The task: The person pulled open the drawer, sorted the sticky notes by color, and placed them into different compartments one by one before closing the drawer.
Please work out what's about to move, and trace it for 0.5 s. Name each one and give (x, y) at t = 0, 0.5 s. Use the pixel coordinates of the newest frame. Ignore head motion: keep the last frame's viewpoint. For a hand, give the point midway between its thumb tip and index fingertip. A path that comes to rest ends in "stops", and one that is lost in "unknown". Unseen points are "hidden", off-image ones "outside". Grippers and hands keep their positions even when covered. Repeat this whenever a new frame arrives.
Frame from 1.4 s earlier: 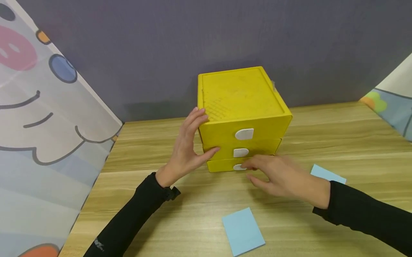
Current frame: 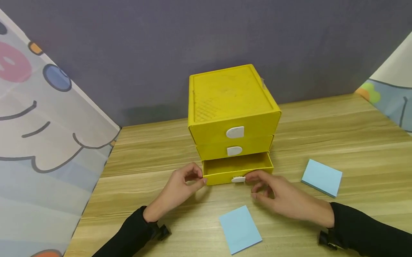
left hand: (203, 184) (195, 174)
right hand: (249, 191) (268, 203)

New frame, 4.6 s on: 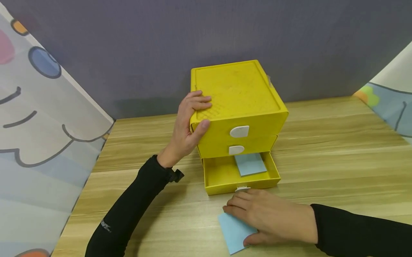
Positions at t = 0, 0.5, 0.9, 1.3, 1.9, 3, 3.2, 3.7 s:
light blue sticky note pad: (239, 230) (244, 234) (250, 248) (248, 248) (227, 166) (221, 168) stops
right hand: (234, 233) (241, 242) (243, 243) (243, 246) (234, 170) (233, 176) (232, 178) (239, 178)

